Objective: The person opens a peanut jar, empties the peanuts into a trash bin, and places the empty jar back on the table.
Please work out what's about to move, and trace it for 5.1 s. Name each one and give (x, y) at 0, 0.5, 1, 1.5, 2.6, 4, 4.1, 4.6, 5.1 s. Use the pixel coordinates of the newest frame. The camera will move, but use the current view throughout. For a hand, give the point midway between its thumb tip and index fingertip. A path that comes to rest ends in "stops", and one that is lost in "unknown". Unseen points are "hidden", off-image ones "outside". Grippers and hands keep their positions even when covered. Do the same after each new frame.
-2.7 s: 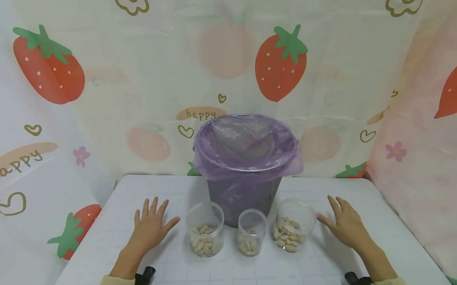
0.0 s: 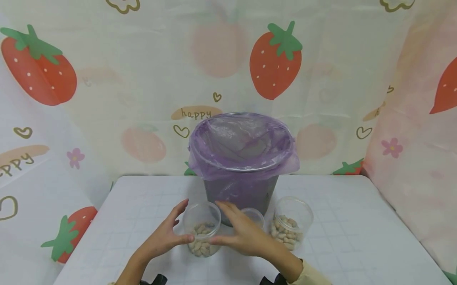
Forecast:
wide clear plastic jar: (203, 230) (203, 230) (203, 230) (201, 230) (200, 220) (244, 218) (244, 219) (246, 224) (244, 223)
round clear plastic lid: (202, 219) (202, 219) (202, 219) (201, 220) (199, 209) (244, 206) (244, 207) (248, 212) (247, 211)
left hand: (193, 211) (193, 214) (196, 217) (196, 218) (194, 210) (235, 210) (235, 210) (239, 214) (239, 214)
right hand: (211, 214) (207, 219) (208, 220) (206, 220) (204, 211) (252, 209) (253, 207) (244, 208) (232, 210)

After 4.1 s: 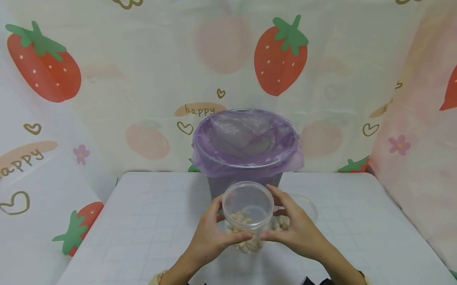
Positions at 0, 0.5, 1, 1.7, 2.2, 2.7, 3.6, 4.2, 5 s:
wide clear plastic jar: (248, 216) (250, 221) (248, 221) (250, 225) (248, 221) (250, 224) stops
round clear plastic lid: (248, 204) (252, 210) (251, 209) (252, 214) (251, 208) (252, 213) (252, 214) (254, 216) (265, 206)
left hand: (239, 207) (242, 212) (242, 211) (245, 215) (243, 213) (244, 216) stops
right hand: (257, 204) (248, 205) (236, 207) (244, 219) (235, 206) (245, 218) (243, 219) (247, 221) (256, 209)

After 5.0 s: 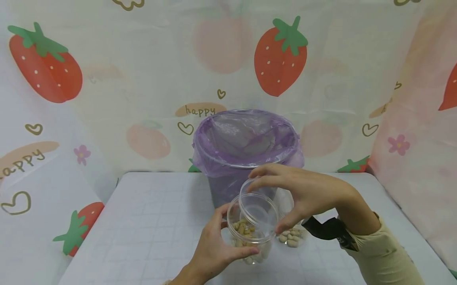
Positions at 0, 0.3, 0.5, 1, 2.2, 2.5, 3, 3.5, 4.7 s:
round clear plastic lid: (265, 205) (268, 200) (273, 195) (293, 174) (327, 159) (319, 168) (310, 183) (307, 189) (307, 191)
right hand: (256, 208) (258, 204) (262, 197) (282, 175) (313, 154) (306, 163) (298, 176) (293, 183) (304, 172)

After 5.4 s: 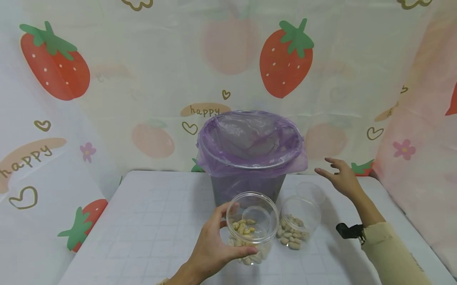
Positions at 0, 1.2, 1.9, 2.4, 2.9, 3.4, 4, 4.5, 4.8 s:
wide clear plastic jar: (252, 224) (249, 222) (243, 220) (226, 212) (181, 187) (157, 151) (166, 118) (189, 111) (198, 114)
left hand: (243, 219) (241, 217) (236, 214) (220, 205) (178, 178) (156, 145) (166, 118) (187, 117) (195, 120)
right hand: (312, 162) (295, 138) (289, 140) stops

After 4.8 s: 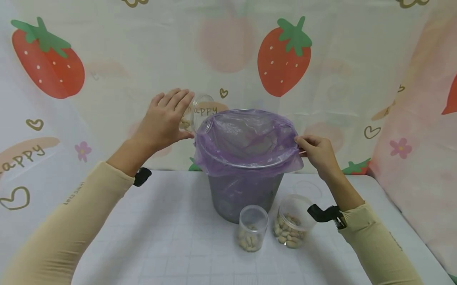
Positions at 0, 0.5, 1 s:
left hand: (192, 119) (199, 122) (203, 122)

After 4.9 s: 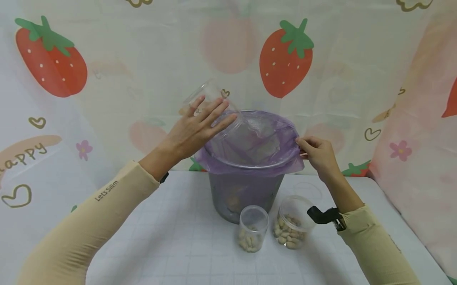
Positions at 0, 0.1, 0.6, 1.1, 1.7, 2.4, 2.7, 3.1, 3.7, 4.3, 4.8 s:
wide clear plastic jar: (211, 109) (211, 109) (209, 111) (206, 113) (201, 118) (173, 130) (164, 147) (165, 165) (176, 201) (189, 221) (189, 226)
left hand: (218, 120) (218, 121) (218, 121) (215, 125) (200, 124) (171, 132) (162, 146) (160, 162) (173, 191) (185, 211) (184, 215)

